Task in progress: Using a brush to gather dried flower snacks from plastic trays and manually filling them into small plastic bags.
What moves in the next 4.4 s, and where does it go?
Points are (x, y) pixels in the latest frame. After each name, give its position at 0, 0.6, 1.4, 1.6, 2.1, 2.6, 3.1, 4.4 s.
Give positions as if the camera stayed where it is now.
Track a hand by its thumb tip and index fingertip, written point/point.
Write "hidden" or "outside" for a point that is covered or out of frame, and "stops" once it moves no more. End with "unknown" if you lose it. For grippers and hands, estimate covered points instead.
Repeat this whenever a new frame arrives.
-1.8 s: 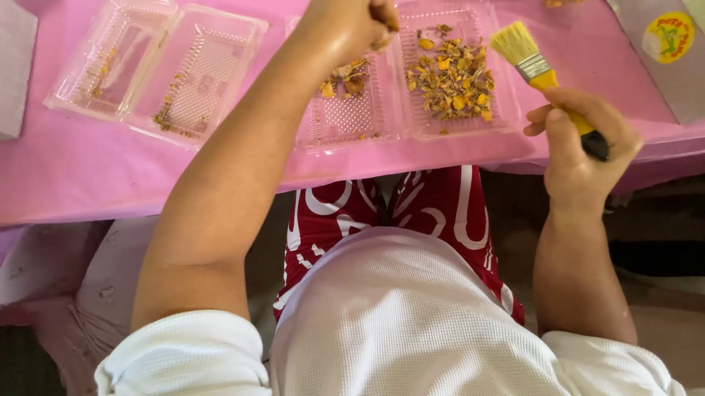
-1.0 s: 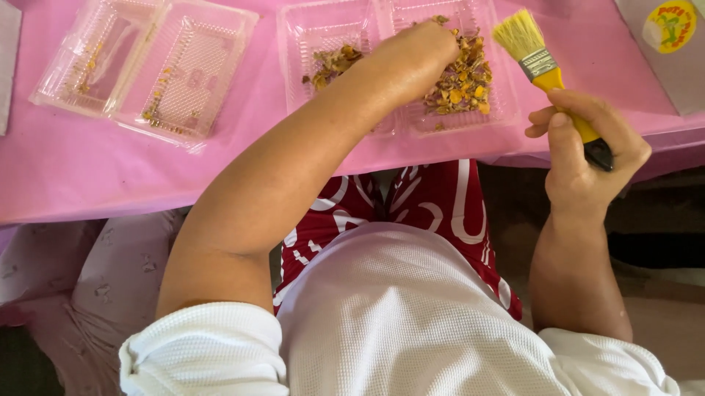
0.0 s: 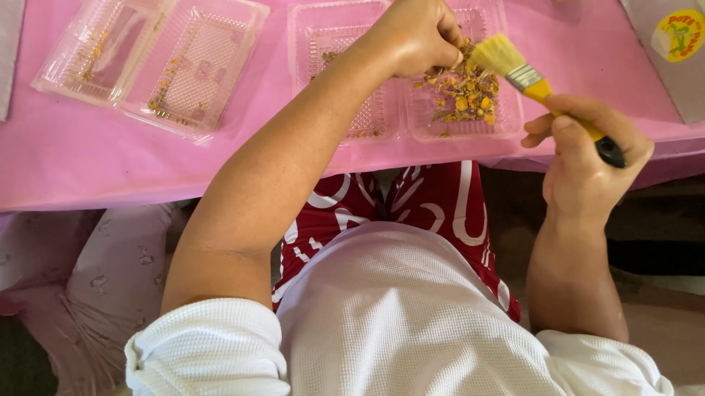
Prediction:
yellow paintbrush: (539, 91) (524, 99) (525, 98) (560, 69) (562, 80) (573, 80) (576, 85) (581, 96)
pinch of dried flower snacks: (464, 52) (469, 43) (469, 33) (471, 36) (471, 42) (380, 29) hidden hidden
left hand: (457, 62)/(462, 62) (466, 41)/(471, 34) (461, 38)/(469, 29) (464, 40)/(471, 29) (466, 46)/(473, 35) (372, 33)/(386, 34) (347, 50)/(344, 36) (437, 50)/(450, 65)
right hand: (558, 116)/(548, 98) (552, 129)/(540, 104) (555, 120)/(541, 102) (583, 105)/(571, 81) (586, 122)/(579, 98) (585, 116)/(579, 94) (588, 120)/(584, 97) (594, 131)/(592, 110)

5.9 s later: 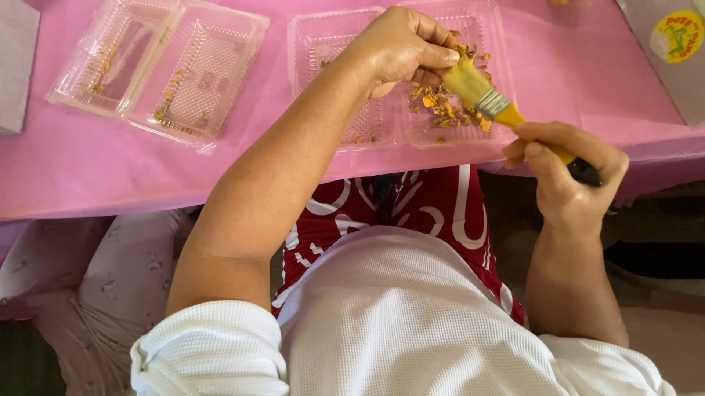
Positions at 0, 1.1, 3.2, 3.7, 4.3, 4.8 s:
yellow paintbrush: (510, 116) (550, 100) (513, 99) (506, 96) (510, 93) (520, 89)
pinch of dried flower snacks: (459, 54) (345, 63) hidden hidden hidden hidden
left hand: (459, 61)/(459, 56) (342, 57)/(348, 63) unknown
right hand: (531, 145)/(518, 129) (566, 133)/(557, 111) (501, 134)/(502, 113) (478, 142)/(496, 110) (478, 138)/(500, 108) (479, 135)/(510, 105)

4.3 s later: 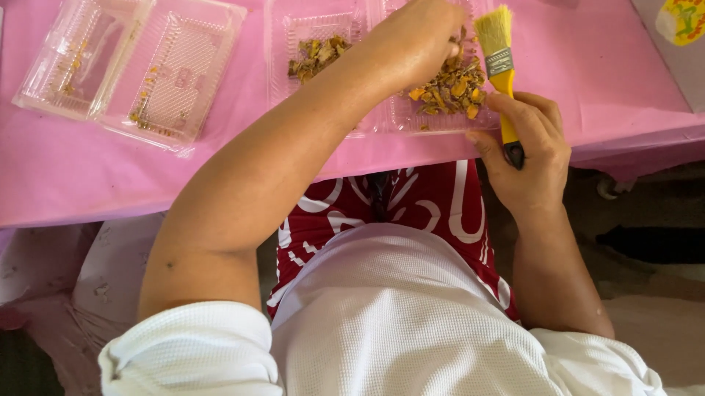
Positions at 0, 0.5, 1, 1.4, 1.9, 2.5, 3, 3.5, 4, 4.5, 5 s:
yellow paintbrush: (502, 81) (513, 76) (514, 75) (515, 76) (514, 76) (514, 77) (515, 79) (513, 79) stops
left hand: (455, 53)/(451, 60) (465, 62)/(460, 66) (455, 68)/(454, 79) (454, 88)/(454, 92) (460, 106)/(460, 112) (406, 106)/(422, 97) (391, 78)/(410, 97) (394, 86)/(418, 85) (401, 74)/(421, 82) (421, 74)/(434, 79) (416, 63)/(429, 67)
right hand: (469, 130)/(492, 98) (470, 128)/(502, 94) (470, 125)/(501, 93) (474, 123)/(505, 91) (472, 124)/(501, 94) stops

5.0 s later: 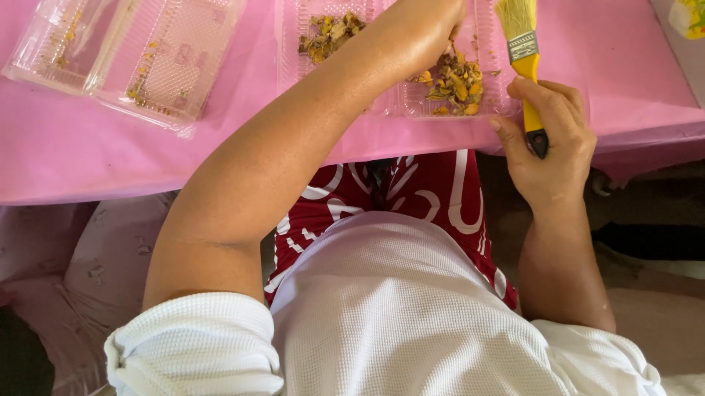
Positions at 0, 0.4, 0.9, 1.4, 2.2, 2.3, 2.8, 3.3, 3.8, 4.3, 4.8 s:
yellow paintbrush: (525, 67) (542, 69) (525, 83) (545, 73) (539, 80) (526, 78) (543, 79) (548, 53) (516, 60) (515, 60) (508, 63)
pinch of dried flower snacks: (452, 44) (458, 40) (452, 35) (455, 27) (468, 3) (469, 4) (467, 23) outside (345, 31) hidden hidden
left hand: (427, 48)/(441, 52) (449, 36)/(456, 41) (443, 30)/(452, 36) (447, 18)/(461, 28) (459, 13)/(465, 11) (459, 13)/(465, 11) (461, 24)/(463, 21) outside/(373, 8) (330, 37)/(325, 52) (323, 93)/(344, 69) (305, 119)/(284, 89)
right hand: (490, 115)/(514, 86) (530, 113)/(536, 90) (546, 105)/(535, 91) (574, 101)/(562, 76) (558, 111)/(547, 91) (548, 106)/(535, 89) (559, 109)/(549, 86) (563, 89)/(555, 66) (531, 90)/(523, 71) (521, 92)/(513, 82) (509, 93)/(504, 84)

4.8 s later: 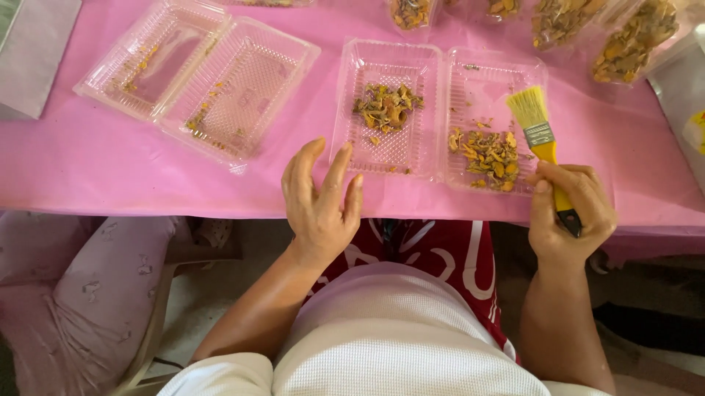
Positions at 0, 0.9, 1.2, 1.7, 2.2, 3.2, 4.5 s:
yellow paintbrush: (544, 152) (537, 151) (528, 158) (527, 160) (531, 158) (557, 159) (600, 189)
left hand: (357, 174)/(346, 147) (360, 173)/(362, 164) (362, 195)/(354, 187) (350, 199)/(332, 171) (359, 195)/(358, 180) (476, 171)/(479, 186) (480, 151)/(487, 136)
right hand: (543, 178)/(538, 169) (536, 176)/(531, 171) (528, 185)/(523, 180) (525, 189)/(521, 181) (530, 187)/(527, 179) (558, 188)/(554, 181) (609, 203)/(628, 188)

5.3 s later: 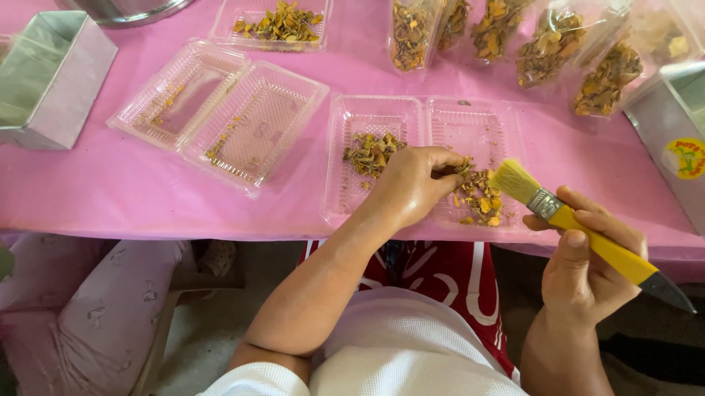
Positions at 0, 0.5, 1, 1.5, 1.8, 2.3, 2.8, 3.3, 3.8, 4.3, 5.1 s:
yellow paintbrush: (571, 220) (569, 223) (566, 224) (565, 225) (549, 216) (564, 209) (548, 207) (548, 201) (562, 199) (560, 205) (587, 204)
pinch of dried flower snacks: (465, 169) (465, 169) (466, 168) (466, 166) (469, 169) (473, 168) (472, 163) (471, 160) (478, 157) (481, 151) (385, 143)
left hand: (461, 179)/(466, 163) (462, 181)/(465, 163) (463, 182)/(467, 162) (464, 181)/(469, 164) (470, 184)/(475, 165) (473, 182)/(478, 165) (475, 174)/(475, 155) (470, 174)/(474, 157) (472, 170)/(476, 153) (480, 168)/(484, 151) (343, 149)/(363, 156)
right hand: (577, 237)/(584, 217) (577, 240)/(582, 218) (573, 238)/(576, 220) (572, 243)/(575, 224) (554, 231)/(558, 214) (569, 219)/(569, 204) (555, 219)/(557, 205) (555, 213)/(560, 200) (574, 208)/(577, 193) (580, 206)/(585, 195) (598, 206)/(601, 196)

